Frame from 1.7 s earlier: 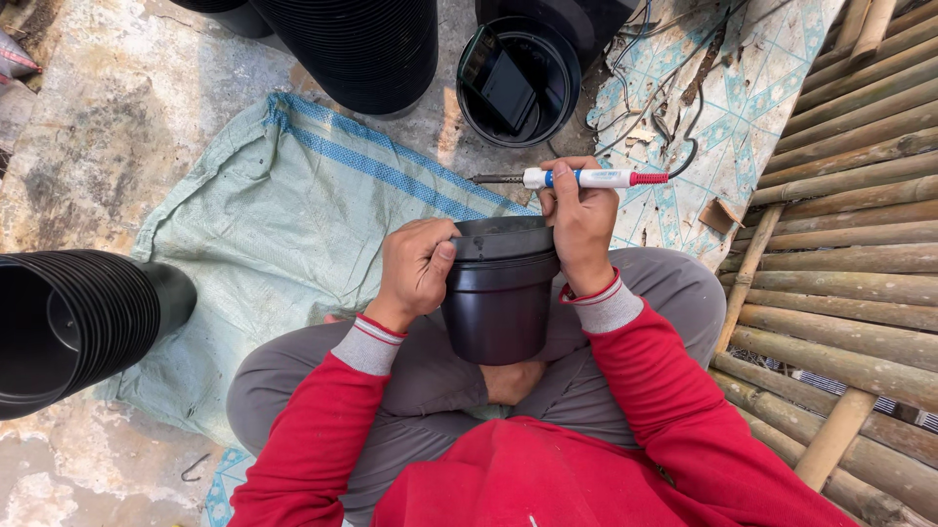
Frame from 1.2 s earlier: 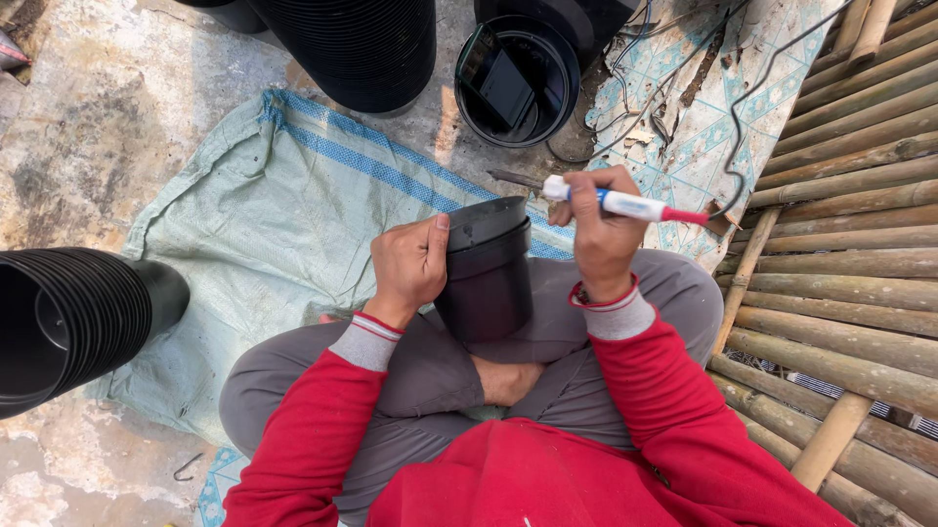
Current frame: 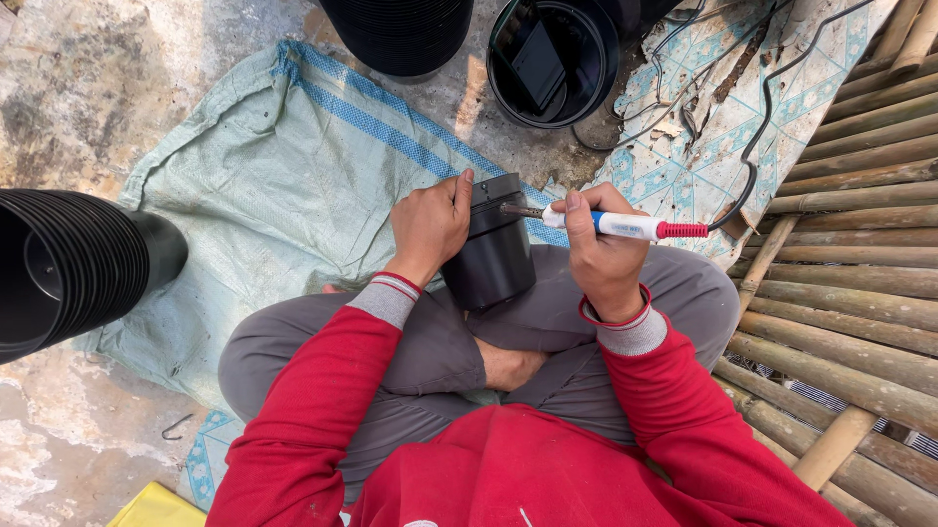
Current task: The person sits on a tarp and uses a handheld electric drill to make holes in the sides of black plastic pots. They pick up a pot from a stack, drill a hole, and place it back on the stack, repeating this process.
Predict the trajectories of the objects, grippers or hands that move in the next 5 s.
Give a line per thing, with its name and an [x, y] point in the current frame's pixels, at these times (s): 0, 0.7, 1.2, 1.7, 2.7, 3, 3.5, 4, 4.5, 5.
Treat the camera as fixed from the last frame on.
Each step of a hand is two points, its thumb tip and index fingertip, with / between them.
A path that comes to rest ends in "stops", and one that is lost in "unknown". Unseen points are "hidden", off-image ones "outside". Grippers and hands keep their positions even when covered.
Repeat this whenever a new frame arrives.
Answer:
white, blue and red soldering iron: [601, 222] [589, 226] [583, 225] [571, 223] [555, 219] [554, 229] [771, 185] [745, 156] [723, 145] [701, 155]
dusty gray-black plastic pot with rim holes: [488, 193] [489, 194] [489, 193] [490, 193] [488, 192] [488, 192] [411, 139] outside outside hidden
black plastic pot: [488, 258] [489, 257] [488, 257] [488, 258] [487, 258] [486, 259] [421, 244] outside [19, 272] outside
left hand: [469, 175]/[465, 197] [471, 174]/[467, 197] [473, 174]/[464, 204] [471, 174]/[467, 197] [469, 176]/[466, 193] [469, 176]/[465, 196] [303, 135]/[330, 151] outside outside outside
right hand: [571, 195]/[564, 210] [558, 199]/[553, 213] [553, 199]/[550, 214] [539, 198]/[541, 214] [527, 197]/[532, 213] [533, 206]/[538, 221] [798, 156]/[761, 172] [764, 143]/[727, 166] [740, 122]/[707, 150] [714, 121]/[688, 140]

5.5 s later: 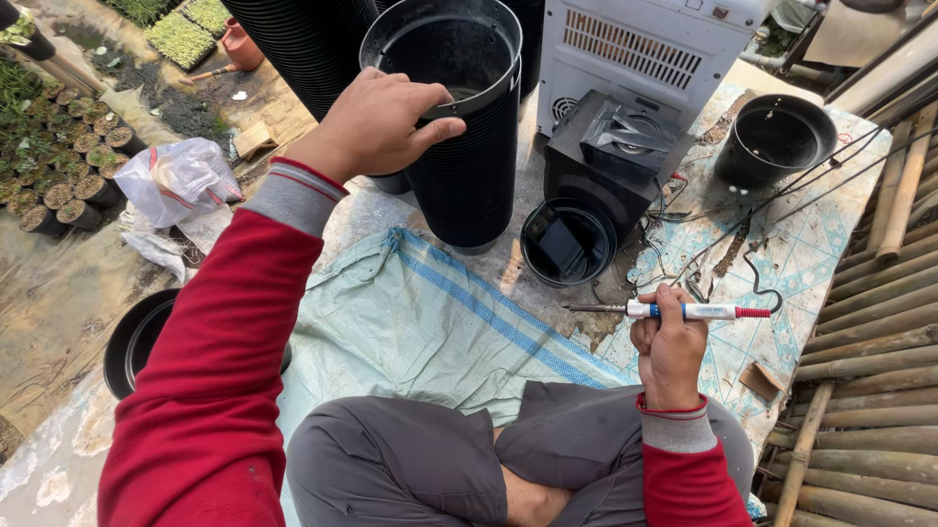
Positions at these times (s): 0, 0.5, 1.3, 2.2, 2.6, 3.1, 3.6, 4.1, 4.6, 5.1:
white, blue and red soldering iron: [664, 310] [659, 309] [709, 342] [675, 335] [658, 338] [600, 353] [596, 353] [593, 351] [582, 350] [572, 347]
dusty gray-black plastic pot with rim holes: [441, 62] [441, 61] [366, 68] [518, 331] stops
black plastic pot: [457, 117] [457, 117] [470, 111] [523, 383] stops
left hand: [450, 125]/[440, 114] [454, 129]/[435, 118] [402, 125]/[366, 106] [520, 366]/[511, 323] [505, 320]/[507, 323] [504, 316]/[501, 337] [502, 313]/[498, 341] stops
right hand: [667, 287]/[649, 303] [660, 288]/[645, 303] [701, 314]/[687, 308] [665, 309]/[653, 320] [641, 313]/[632, 327] [578, 330]/[576, 341] [574, 330]/[574, 342] [572, 331]/[571, 340] [560, 331]/[566, 343] [549, 327]/[560, 343]

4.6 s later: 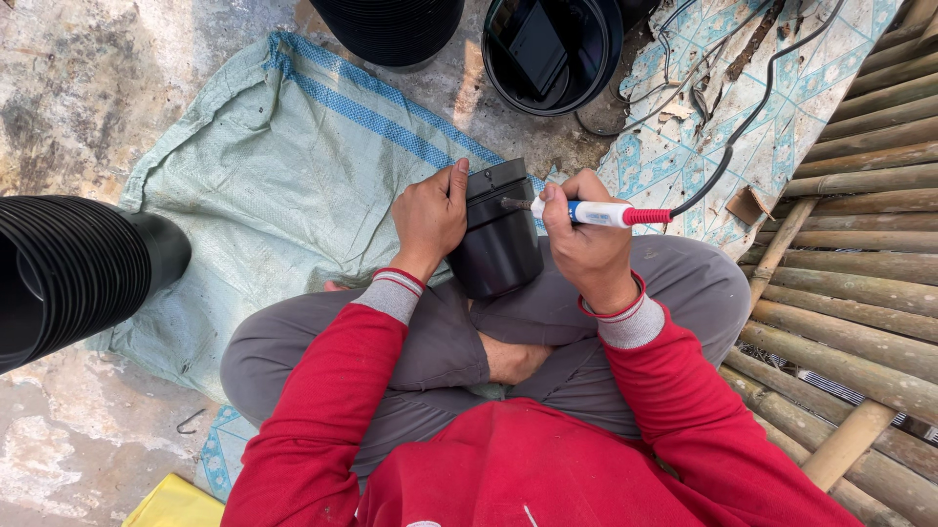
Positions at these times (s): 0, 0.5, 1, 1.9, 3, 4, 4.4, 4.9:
white, blue and red soldering iron: [577, 211] [564, 209] [563, 207] [673, 181] [622, 176] [593, 219] [587, 217] [577, 212]
dusty gray-black plastic pot with rim holes: [491, 179] [490, 179] [491, 179] [485, 174] [517, 219] [489, 182] stops
black plastic pot: [495, 244] [492, 246] [493, 245] [487, 242] [519, 295] [490, 252] stops
left hand: [463, 161]/[460, 198] [463, 162]/[461, 199] [463, 162]/[461, 196] [442, 158]/[434, 195] [494, 218]/[473, 239] [466, 163]/[460, 194] stops
right hand: [549, 188]/[555, 203] [535, 185]/[548, 204] [532, 184]/[545, 205] [659, 156]/[643, 160] [629, 156]/[600, 158] [566, 198]/[567, 207] [562, 196]/[561, 203] [549, 191]/[551, 199]

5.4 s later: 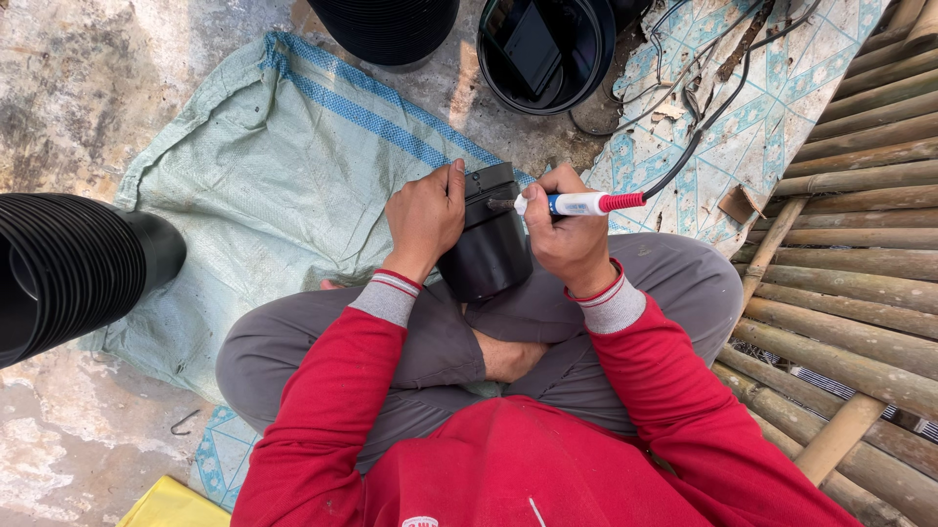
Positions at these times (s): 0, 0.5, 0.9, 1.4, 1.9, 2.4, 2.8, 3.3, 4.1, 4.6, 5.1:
white, blue and red soldering iron: [558, 203] [552, 205] [550, 206] [584, 218] [615, 151] [606, 173] [622, 199] [575, 217] [565, 215] [551, 215] [542, 216]
dusty gray-black plastic pot with rim holes: [484, 181] [484, 180] [484, 180] [483, 180] [500, 165] [512, 219] [489, 188] [485, 179] stops
black plastic pot: [484, 250] [483, 250] [484, 251] [483, 249] [502, 277] [505, 292] [491, 254] [485, 246] stops
left hand: [461, 163]/[458, 192] [461, 164]/[458, 193] [462, 163]/[458, 192] [461, 164]/[457, 192] [388, 167]/[425, 180] [490, 224]/[463, 230] [462, 165]/[456, 197] stops
right hand: [533, 187]/[534, 195] [526, 187]/[530, 196] [522, 187]/[530, 199] [561, 192]/[562, 203] [643, 134]/[608, 127] [590, 153]/[586, 146] [604, 178]/[597, 178] [552, 200]/[550, 202] [541, 199]/[542, 203] [527, 200]/[529, 205] [519, 201]/[526, 205]

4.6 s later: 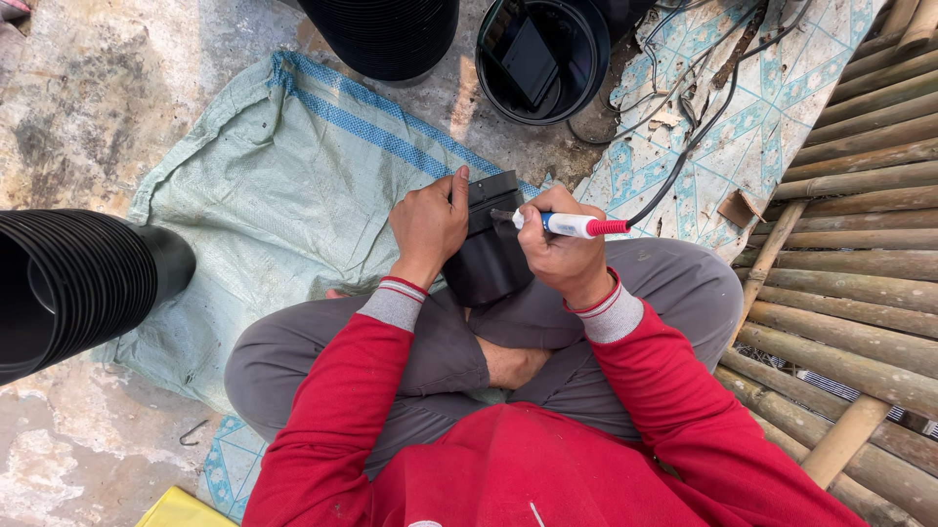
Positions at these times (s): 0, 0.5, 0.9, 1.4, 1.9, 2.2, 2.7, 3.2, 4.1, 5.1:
white, blue and red soldering iron: [551, 222] [542, 224] [539, 223] [543, 231] [737, 169] [720, 154] [692, 149] [700, 155] [681, 166] [663, 157]
dusty gray-black plastic pot with rim holes: [488, 189] [488, 190] [488, 190] [488, 189] [359, 210] outside outside outside outside outside
black plastic pot: [487, 255] [485, 256] [484, 256] [484, 256] [415, 255] outside outside stops
left hand: [465, 170]/[459, 202] [464, 170]/[460, 201] [464, 170]/[460, 200] [464, 170]/[460, 201] [363, 235]/[359, 230] outside outside outside outside outside
right hand: [527, 208]/[529, 213] [519, 209]/[525, 213] [518, 209]/[524, 214] [533, 216]/[536, 220] [748, 145]/[731, 166] [735, 135]/[712, 162] [701, 129]/[689, 150] [701, 129]/[685, 145] [687, 142]/[666, 155] [670, 134]/[650, 155]

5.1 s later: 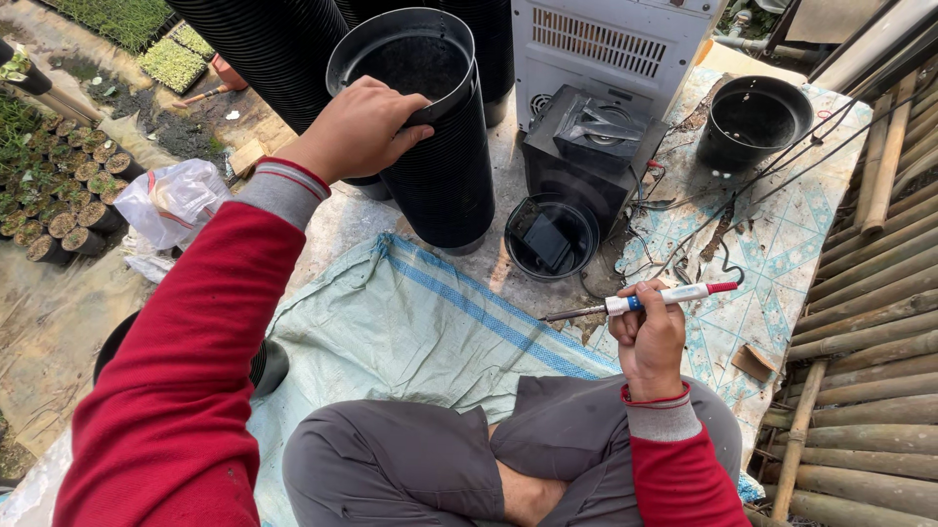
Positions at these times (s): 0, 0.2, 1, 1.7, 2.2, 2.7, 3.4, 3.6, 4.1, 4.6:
white, blue and red soldering iron: [642, 302] [642, 301] [655, 332] [617, 327] [634, 322] [640, 323] [609, 333] [605, 339] [589, 349] [579, 349]
dusty gray-black plastic pot with rim holes: [403, 69] [394, 59] [494, 302] [488, 311] [453, 301] [456, 307] [507, 324] stops
black plastic pot: [437, 122] [443, 118] [541, 348] [506, 361] [492, 364] [465, 344] [512, 382] stops
left hand: [430, 134]/[422, 115] [432, 125]/[419, 105] [516, 374]/[492, 314] [501, 348]/[488, 306] [523, 364]/[525, 334] outside/[549, 523] [504, 329]/[496, 339] [493, 310]/[491, 332] [499, 307]/[497, 331] [501, 310]/[496, 337]
right hand: [645, 285]/[631, 300] [644, 285]/[630, 298] [660, 335]/[659, 305] [607, 316]/[597, 315] [626, 306]/[616, 310] [635, 306]/[623, 310] [594, 320]/[588, 322] [589, 325]/[583, 327] [571, 335]/[566, 337] [559, 336]/[556, 337]

